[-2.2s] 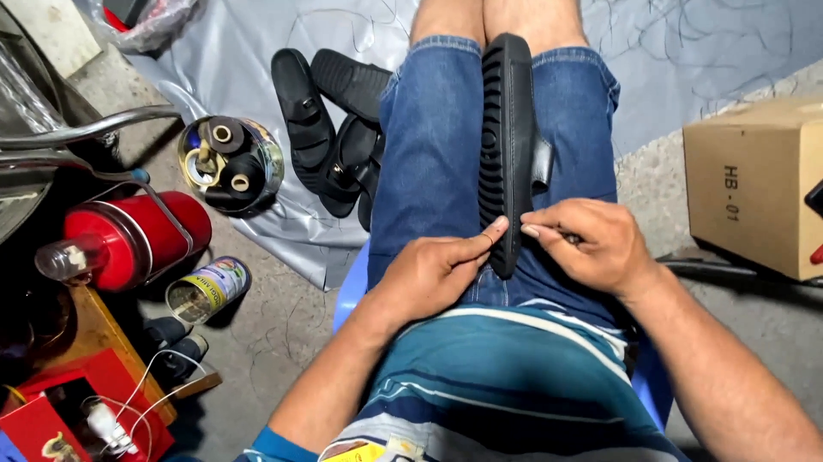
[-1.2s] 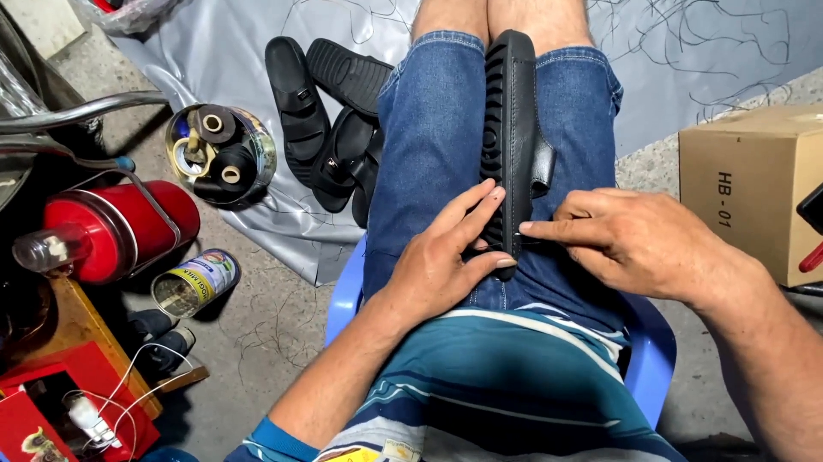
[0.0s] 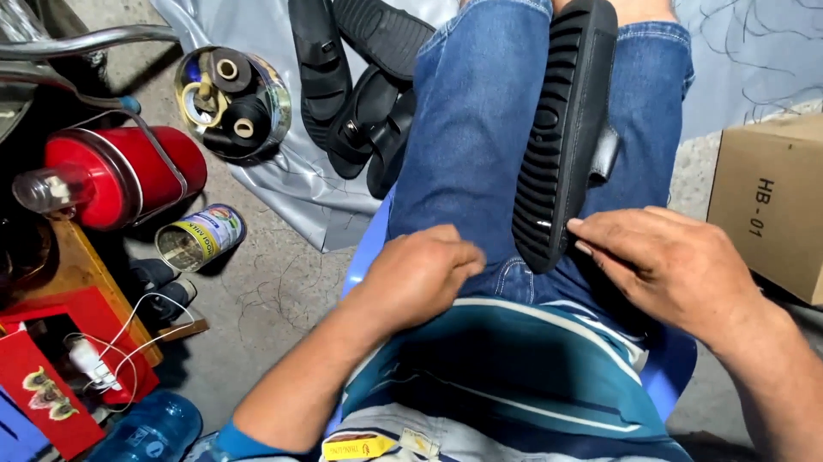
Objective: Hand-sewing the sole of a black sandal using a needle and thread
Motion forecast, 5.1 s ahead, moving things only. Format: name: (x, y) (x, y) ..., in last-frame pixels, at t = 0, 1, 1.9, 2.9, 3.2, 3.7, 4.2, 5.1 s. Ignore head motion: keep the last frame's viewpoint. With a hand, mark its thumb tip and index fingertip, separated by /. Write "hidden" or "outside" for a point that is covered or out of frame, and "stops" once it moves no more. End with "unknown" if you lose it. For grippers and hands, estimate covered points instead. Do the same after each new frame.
black slide sandal: (566, 133) (569, 142) (568, 149) (601, 204) (589, 198) (593, 193) (588, 181) (586, 177)
sewing awl needle: (566, 231) (625, 228) hidden (638, 313) (596, 290) (584, 277) (562, 280) (582, 260)
black sewing thread: (512, 246) (601, 231) (605, 282) (588, 303) (522, 302) hidden hidden hidden
left hand: (484, 271)/(490, 267) (581, 274)/(591, 213) (536, 277)/(543, 259) (533, 311)/(552, 273) (428, 263)/(411, 234) (561, 309)/(570, 241) (556, 304)/(561, 234) (532, 294)/(574, 260)
right hand: (582, 251)/(569, 228) (690, 265)/(631, 218) unknown

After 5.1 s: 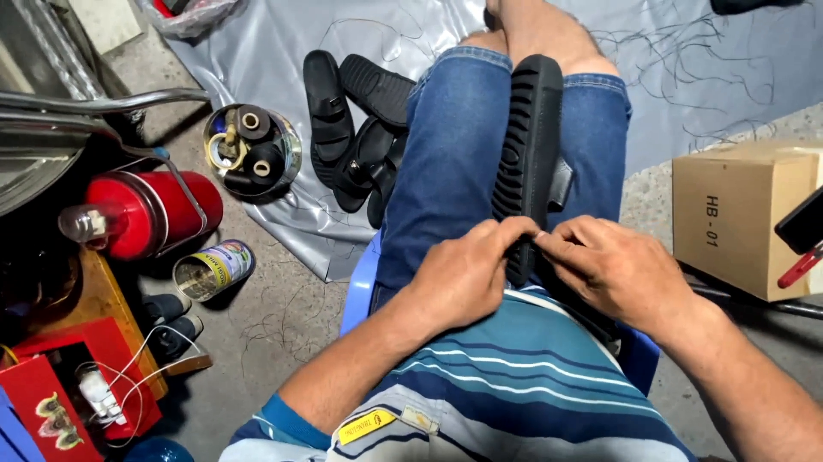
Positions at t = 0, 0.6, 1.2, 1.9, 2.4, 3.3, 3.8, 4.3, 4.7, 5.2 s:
sewing awl needle: (540, 239) (612, 261) (581, 275) (606, 251) (582, 248) (564, 245) (576, 251) (541, 242) (541, 240) (533, 233)
black sewing thread: hidden (561, 255) (532, 264) (556, 256) (547, 252) (527, 238) (534, 238) (484, 240) hidden hidden
left hand: (499, 260)/(529, 232) (538, 253)/(539, 248) (517, 244)/(518, 240) (536, 255)/(547, 247) (517, 258)/(525, 252) (468, 282)/(486, 296) (501, 251)/(515, 226) (429, 212)/(434, 202) (514, 260)/(515, 209) (518, 256)/(519, 205)
right hand: (560, 266)/(536, 234) (596, 291)/(586, 206) (551, 271)/(543, 272) (574, 242)/(576, 189) (558, 258)/(575, 274) (547, 245)/(542, 234) (547, 242)/(542, 238) (582, 264)/(542, 236) (576, 260)/(537, 232) (547, 243)/(536, 231)

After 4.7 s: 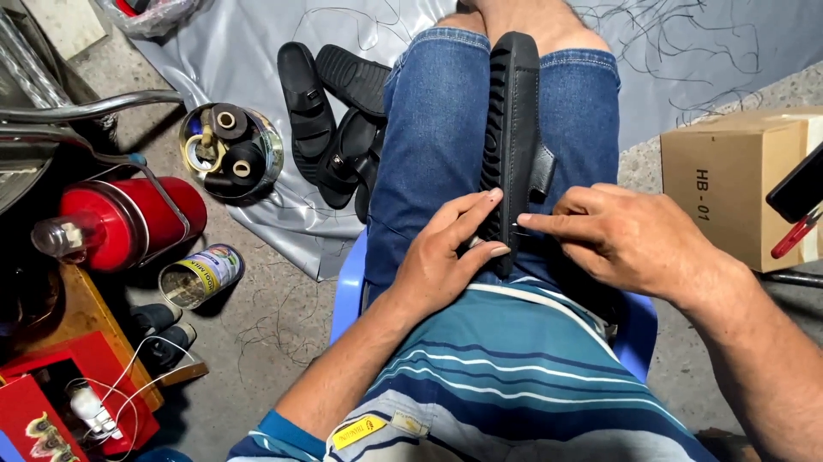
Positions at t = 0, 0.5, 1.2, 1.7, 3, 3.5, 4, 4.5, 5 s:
sewing awl needle: (527, 226) (519, 219) (524, 223) (589, 196) (524, 224) (540, 227) (590, 252) (542, 222) (548, 221)
black sewing thread: hidden hidden hidden (550, 197) (499, 228) (523, 232) (549, 237) (522, 241) (577, 231)
left hand: (501, 249)/(497, 195) (505, 244)/(502, 191) (491, 232)/(498, 221) (475, 236)/(505, 196) (490, 237)/(466, 216) (496, 232)/(524, 190) (530, 237)/(537, 218) (502, 252)/(508, 245) (489, 259)/(492, 217)
right hand: (564, 244)/(523, 218) (533, 228)/(521, 217) (541, 237)/(520, 216) (624, 242)/(581, 203) (535, 234)/(524, 217) (585, 254)/(542, 215) (604, 279)/(570, 207) (539, 239)/(545, 233) (794, 159)/(756, 168)

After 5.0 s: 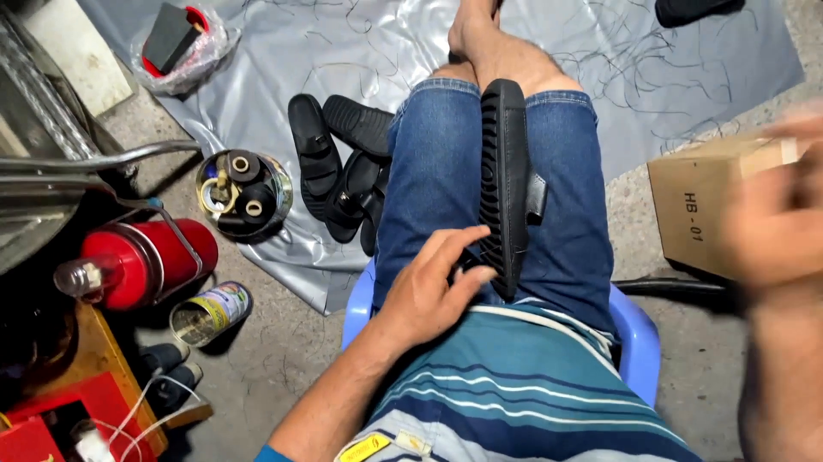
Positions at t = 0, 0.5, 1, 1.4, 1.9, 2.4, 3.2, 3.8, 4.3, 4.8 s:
black slide sandal: (505, 187) (506, 181) (506, 188) (527, 224) (556, 177) (523, 199) (485, 206) (484, 201) (483, 203) (482, 196)
sewing awl needle: (538, 236) (543, 235) (547, 239) (571, 308) (572, 271) (548, 283) (497, 262) (502, 260) (503, 261) (494, 257)
black sewing thread: (566, 244) (519, 235) (511, 235) hidden hidden hidden hidden hidden hidden hidden
left hand: (486, 274)/(486, 235) (479, 294)/(490, 290) (489, 268)/(495, 232) (394, 280)/(381, 262) (558, 238)/(545, 171) (534, 263)/(507, 199) (488, 302)/(472, 273) (489, 298)/(473, 267) (490, 292)/(476, 269) (495, 291)/(482, 267)
right hand: (751, 169)/(722, 179) (526, 230)/(524, 224) (523, 236)/(525, 231) (545, 304)/(543, 299) (569, 277)/(575, 280) (548, 288)/(552, 288) (542, 278)/(497, 256) (544, 272)/(499, 251) (531, 279)/(501, 254) (509, 264)/(507, 257)

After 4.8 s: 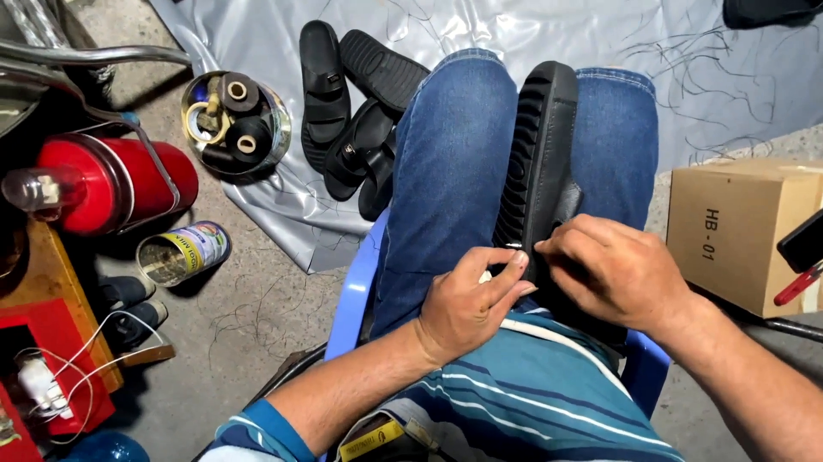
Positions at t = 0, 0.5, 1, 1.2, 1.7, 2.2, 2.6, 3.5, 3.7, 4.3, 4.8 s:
black slide sandal: (539, 177) (549, 186) (553, 207) (544, 206) (540, 191) (544, 186) (548, 197) (549, 187) stops
sewing awl needle: (535, 249) (522, 259) (557, 246) (576, 268) (545, 256) (543, 253) (626, 252) (580, 288) (584, 281) (598, 256) (600, 260)
black sewing thread: hidden (505, 257) (525, 272) (522, 258) (503, 277) (553, 259) (592, 244) (548, 288) (597, 283) (560, 253) (555, 253)
left hand: (528, 286)/(524, 258) (491, 276)/(499, 258) (501, 295)/(509, 282) (502, 289)/(507, 252) (478, 303)/(487, 302) (508, 271)/(527, 229) (508, 271)/(557, 233) (533, 295)/(541, 286) (526, 294)/(537, 287) (504, 350)/(524, 343) (485, 268)/(508, 241)
right hand: (551, 260)/(550, 252) (535, 275)/(516, 243) (578, 233)/(555, 224) (609, 241)/(603, 217) (569, 287)/(541, 249) (567, 286)/(543, 247) (670, 299)/(623, 237) (555, 288)/(555, 288) (716, 260)/(713, 249) (571, 254)/(567, 245) (577, 269)/(563, 242)

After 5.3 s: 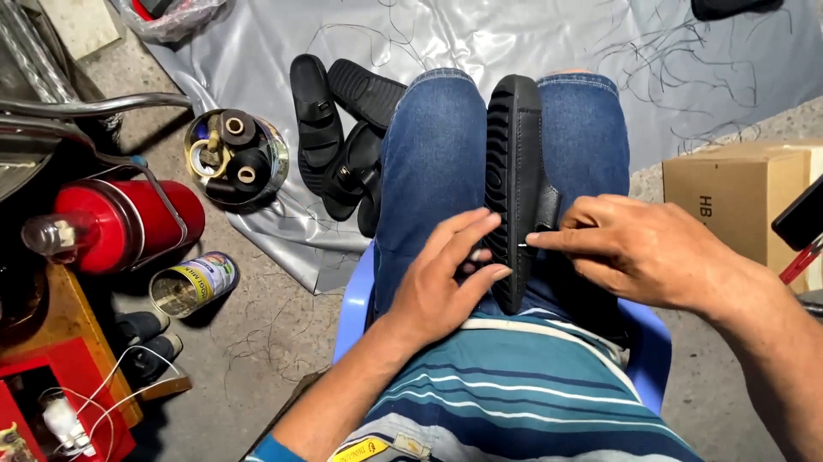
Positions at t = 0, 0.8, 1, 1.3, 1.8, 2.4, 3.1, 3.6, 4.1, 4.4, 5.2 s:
sewing awl needle: (532, 245) (534, 246) (529, 247) (520, 245) (532, 249) (546, 247) (592, 265) (583, 278) (565, 244) (566, 230) (608, 227)
black sewing thread: (502, 249) hidden hidden hidden hidden hidden (538, 259) (528, 289) (532, 252) (529, 235) (478, 248)
left hand: (500, 272)/(495, 223) (512, 272)/(509, 217) (510, 272)/(506, 216) (516, 267)/(506, 210) (477, 291)/(484, 283) (485, 266)/(526, 227) (511, 257)/(520, 256) (502, 287)/(512, 279) (472, 274)/(483, 250) (483, 337)/(505, 340) (350, 212)/(358, 236)
right hand: (574, 259)/(529, 239) (573, 269)/(533, 238) (565, 264)/(531, 240) (539, 251)/(534, 243) (560, 273)/(533, 244) (597, 285)/(552, 237) (569, 286)/(555, 224) (562, 280)/(555, 280) (574, 271)/(568, 233) (544, 240)/(536, 226) (621, 256)/(586, 209)

